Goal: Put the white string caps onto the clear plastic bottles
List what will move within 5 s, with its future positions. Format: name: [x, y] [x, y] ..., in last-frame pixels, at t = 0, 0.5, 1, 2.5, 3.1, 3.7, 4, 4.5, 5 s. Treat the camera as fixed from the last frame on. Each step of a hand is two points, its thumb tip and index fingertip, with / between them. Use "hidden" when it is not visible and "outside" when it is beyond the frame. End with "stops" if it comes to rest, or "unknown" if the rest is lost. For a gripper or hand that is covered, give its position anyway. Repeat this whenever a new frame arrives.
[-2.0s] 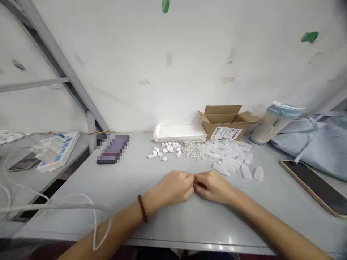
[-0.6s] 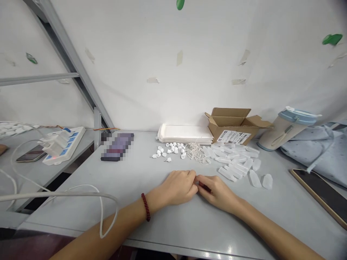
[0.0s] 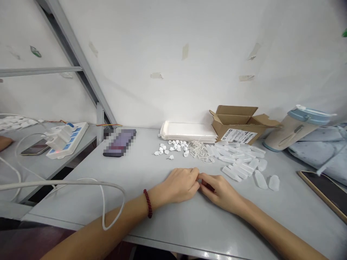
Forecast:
clear plastic bottle: [232, 174] [232, 174] [232, 174] [226, 178] [224, 166] [207, 165] [204, 169] [203, 165] [203, 177]
left hand: [194, 182]/[194, 183] [194, 182]/[193, 184] [193, 182]/[193, 184] [200, 169]/[199, 161] [200, 168]/[201, 157] [196, 168]/[202, 153] [196, 170]/[205, 157] [197, 172]/[204, 161] [199, 169]/[206, 169]
right hand: [201, 185]/[199, 189] [202, 186]/[201, 191] [201, 186]/[199, 191] [225, 177]/[222, 174] [221, 167]/[218, 166] [211, 167]/[214, 170] [206, 171]/[208, 170] [211, 166]/[213, 169] [202, 179]/[203, 172]

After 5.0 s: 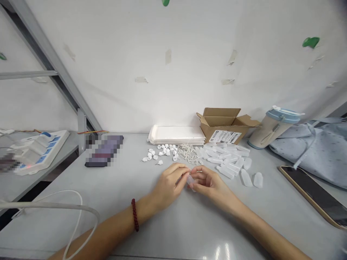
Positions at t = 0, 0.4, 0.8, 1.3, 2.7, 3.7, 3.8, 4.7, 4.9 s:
clear plastic bottle: [190, 181] [191, 175] [193, 175] [196, 171] [192, 176] [191, 174] [191, 176] [191, 173] [193, 172]
short white string: hidden hidden hidden [194, 163] hidden [187, 162] [185, 165] [187, 164] hidden
left hand: [186, 173]/[194, 172] [183, 173]/[193, 168] [186, 178]/[196, 171] [188, 185]/[201, 174] [192, 182]/[196, 170] [153, 146]/[154, 151] [154, 147]/[156, 150] [155, 163]/[150, 146] [159, 160]/[157, 148]
right hand: [190, 183]/[191, 175] [193, 178]/[190, 170] [193, 179]/[188, 162] [196, 174]/[191, 165] [192, 178]/[189, 171] [191, 179]/[189, 171] [191, 179]/[188, 172] [191, 178]/[188, 172] [194, 175]/[191, 169]

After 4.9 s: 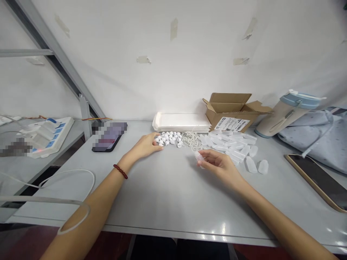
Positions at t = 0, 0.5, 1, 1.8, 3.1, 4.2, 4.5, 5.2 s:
clear plastic bottle: [198, 157] [202, 154] [197, 162] [164, 169] [165, 168] stops
left hand: [163, 147]/[161, 135] [183, 150]/[184, 145] [197, 169]/[200, 159] [163, 174]/[169, 162] [160, 140]/[166, 146] [165, 177]/[167, 159] [165, 178]/[167, 157] [195, 144]/[191, 148]
right hand: [199, 160]/[196, 155] [202, 158]/[199, 153] [196, 160]/[194, 156] [205, 156]/[201, 152] [217, 144]/[215, 148] [220, 142]/[219, 146] [224, 140]/[224, 140] [233, 142]/[229, 141]

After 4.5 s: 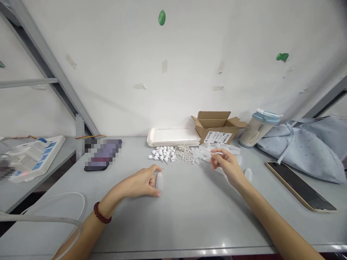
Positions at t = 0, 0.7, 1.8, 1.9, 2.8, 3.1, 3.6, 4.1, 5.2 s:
clear plastic bottle: hidden [219, 169] [219, 169] [215, 169] [187, 177] [187, 179] [190, 177] [190, 176] [183, 183]
short white string: hidden [188, 153] [170, 155] [166, 155] [180, 169] [181, 169] [186, 163] [187, 162] [181, 168]
left hand: [160, 193]/[162, 172] [187, 157]/[184, 161] [172, 154]/[170, 157] [166, 154]/[166, 158] [179, 171]/[182, 174] [182, 172]/[185, 174] [187, 182]/[192, 170] [186, 182]/[191, 175] [181, 187]/[187, 179]
right hand: [211, 152]/[212, 152] [220, 154]/[217, 152] [225, 175]/[222, 170] [224, 176]/[222, 174] [188, 186]/[190, 183] [189, 187]/[190, 184] [189, 185]/[184, 168] [189, 185]/[184, 173] [185, 185]/[179, 183]

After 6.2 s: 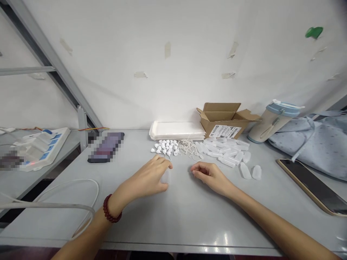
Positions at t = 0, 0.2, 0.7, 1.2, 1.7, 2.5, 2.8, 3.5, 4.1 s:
left hand: [163, 181]/[172, 172] [162, 182]/[172, 173] [166, 183]/[172, 171] [165, 183]/[173, 171] [166, 184]/[173, 171] [165, 184]/[173, 174] [163, 185]/[173, 175] [173, 177]/[177, 169] [205, 156]/[201, 160]
right hand: [193, 171]/[191, 175] [194, 171]/[192, 174] [194, 172]/[192, 175] [193, 172]/[192, 176] [194, 172]/[192, 177] [194, 172]/[192, 177] [193, 172]/[192, 177] [197, 167]/[195, 172] [217, 155]/[211, 151]

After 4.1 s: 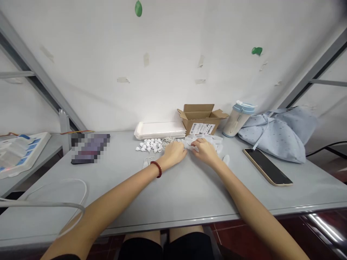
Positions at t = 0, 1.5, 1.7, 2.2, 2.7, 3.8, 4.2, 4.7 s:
clear plastic bottle: [190, 146] [172, 160] [172, 158] [174, 154] [173, 157] [163, 166] [157, 169] [157, 171]
left hand: [185, 149]/[182, 154] [165, 155]/[170, 158] [164, 155]/[171, 156] [168, 160]/[173, 161] [173, 163]/[174, 154] [163, 173]/[164, 163] [156, 174]/[157, 168] [156, 175]/[159, 168]
right hand: [195, 149]/[191, 146] [175, 160]/[169, 152] [175, 159]/[171, 152] [176, 156]/[174, 152] [175, 156]/[172, 152] [168, 173]/[162, 164] [167, 180]/[160, 166] [167, 184]/[158, 168]

